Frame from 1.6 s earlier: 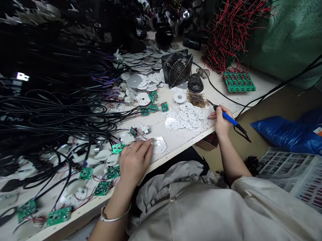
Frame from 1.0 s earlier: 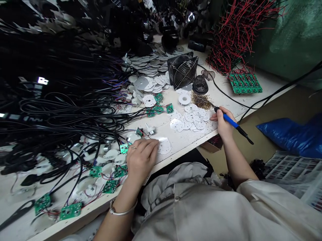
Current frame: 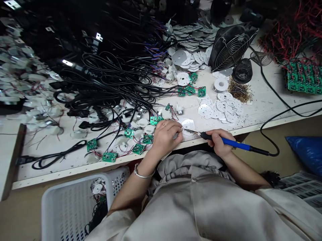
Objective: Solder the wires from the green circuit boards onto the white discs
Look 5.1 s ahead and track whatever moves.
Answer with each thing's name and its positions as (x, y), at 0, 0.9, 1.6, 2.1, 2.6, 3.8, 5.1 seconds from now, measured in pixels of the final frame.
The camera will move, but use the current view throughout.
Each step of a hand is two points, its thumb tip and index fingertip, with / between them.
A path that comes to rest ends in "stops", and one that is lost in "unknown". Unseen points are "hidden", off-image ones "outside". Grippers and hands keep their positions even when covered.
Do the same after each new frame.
blue soldering iron: (226, 141) (225, 141) (226, 142) (226, 142) (225, 143) (228, 143) (201, 138)
left hand: (180, 130)/(180, 133) (180, 130)/(181, 133) (180, 130)/(181, 133) (180, 130)/(181, 133) (180, 130)/(181, 133) (180, 131)/(181, 133) (174, 95)/(175, 96)
right hand: (212, 133)/(205, 134) (210, 133)/(204, 133) (211, 134)/(205, 134) (211, 134)/(205, 134) (209, 135)/(204, 135) (213, 135)/(208, 134) (188, 136)/(194, 124)

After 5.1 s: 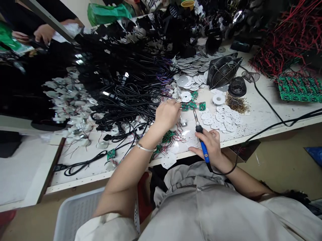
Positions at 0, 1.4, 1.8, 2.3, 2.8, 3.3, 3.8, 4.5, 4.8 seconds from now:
blue soldering iron: (203, 146) (228, 143) (220, 152) (203, 156) (201, 155) (205, 151) (206, 150) (210, 148) (221, 147)
green circuit board with wires: (185, 106) (201, 136) (170, 135) (170, 135) (169, 134) (169, 134) (170, 134) hidden hidden
left hand: (178, 110)/(180, 110) (202, 142)/(194, 135) (194, 161)/(189, 154) (187, 165)/(190, 164) (183, 150)/(185, 146) (191, 145)/(193, 145) (190, 145)/(191, 147) (182, 138)/(182, 137) (186, 136)/(186, 137)
right hand: (192, 144)/(196, 134) (220, 138)/(224, 130) (211, 146)/(211, 139) (194, 152)/(189, 151) (192, 147)/(187, 147) (195, 145)/(193, 143) (194, 146)/(195, 141) (199, 145)/(197, 137) (215, 145)/(209, 131)

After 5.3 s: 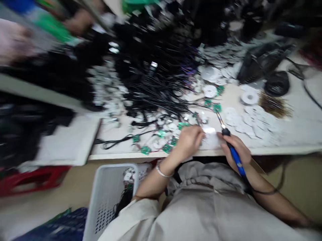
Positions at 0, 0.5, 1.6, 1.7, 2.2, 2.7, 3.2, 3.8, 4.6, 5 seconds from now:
blue soldering iron: (232, 151) (223, 155) (241, 153) (250, 155) (254, 155) (251, 153) (248, 154) (249, 158) outside (321, 141)
right hand: (222, 147)/(224, 138) (214, 147)/(213, 140) (229, 145)/(228, 136) (240, 145)/(236, 139) (240, 144)/(230, 144) (234, 142)/(226, 142) (232, 144)/(226, 143) (234, 147)/(228, 146) (318, 136)/(302, 134) (315, 124)/(304, 122)

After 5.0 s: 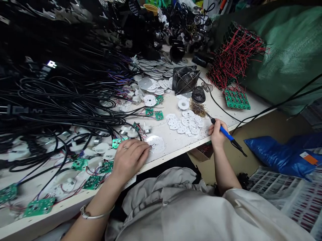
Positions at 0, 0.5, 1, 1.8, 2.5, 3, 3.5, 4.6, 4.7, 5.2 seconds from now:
blue soldering iron: (223, 131) (219, 129) (213, 141) (190, 151) (191, 151) (172, 161) (172, 166) (171, 166) (171, 168) (168, 164)
white disc: (155, 145) (155, 145) (155, 145) (155, 145) (155, 145) (155, 151) (157, 152) (157, 152) (158, 153) (154, 154)
short thin wire: hidden hidden hidden hidden hidden hidden hidden outside outside (85, 134)
left hand: (148, 148)/(149, 147) (149, 148)/(149, 148) (148, 149)/(150, 150) (149, 149)/(150, 150) (149, 149)/(151, 150) (151, 151)/(151, 151) (151, 148)/(150, 147) outside outside (89, 137)/(92, 138)
right hand: (218, 121)/(215, 121) (213, 119)/(212, 117) (203, 132)/(198, 132) (175, 147)/(171, 148) (179, 146)/(176, 145) (164, 157)/(160, 149) (162, 156)/(155, 153) stops

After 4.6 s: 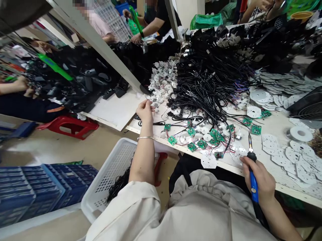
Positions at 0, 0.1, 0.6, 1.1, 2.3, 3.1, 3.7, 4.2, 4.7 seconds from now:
blue soldering iron: (253, 179) (253, 181) (251, 175) (256, 174) (290, 193) (297, 198) (258, 178) (264, 179) (295, 192)
short thin wire: (151, 104) (153, 101) (224, 115) hidden hidden hidden hidden hidden hidden
left hand: (149, 100)/(150, 100) (151, 96)/(151, 97) (227, 119)/(222, 119) (236, 152)/(236, 153) (233, 150)/(234, 153) (233, 150)/(233, 153) (232, 147)/(231, 149) (232, 151)/(232, 154) (231, 151)/(231, 153)
right hand: (242, 163)/(246, 156) (242, 163)/(245, 156) (244, 162)/(243, 155) (246, 163)/(244, 154) (272, 174)/(258, 168) (276, 177)/(266, 169) (245, 164)/(244, 155) (253, 168)/(250, 158) (278, 172)/(260, 167)

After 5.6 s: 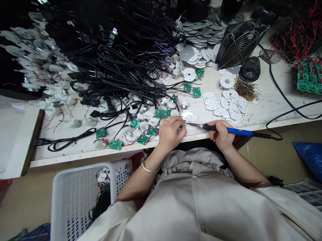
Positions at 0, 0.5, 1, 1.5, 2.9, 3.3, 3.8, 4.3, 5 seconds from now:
blue soldering iron: (230, 131) (230, 131) (243, 135) (218, 110) (209, 131) (203, 132) (253, 133) (283, 120) (287, 124)
white disc: hidden hidden hidden (209, 99) (193, 121) (190, 121) (196, 119) stops
green circuit board with wires: (197, 92) (197, 92) (197, 92) (197, 92) (168, 112) (166, 112) (166, 112) (166, 112) hidden
left hand: (183, 125)/(184, 128) (183, 125)/(184, 128) (182, 125)/(183, 128) (183, 126)/(184, 126) (188, 132)/(183, 130) (186, 128)/(189, 126) (186, 122)/(185, 125) stops
right hand: (217, 121)/(208, 126) (217, 122)/(208, 126) (233, 122)/(226, 117) (211, 106)/(211, 93) (203, 125)/(202, 114) (194, 128)/(194, 117) (242, 121)/(240, 111) (282, 102)/(269, 100) (282, 106)/(270, 103)

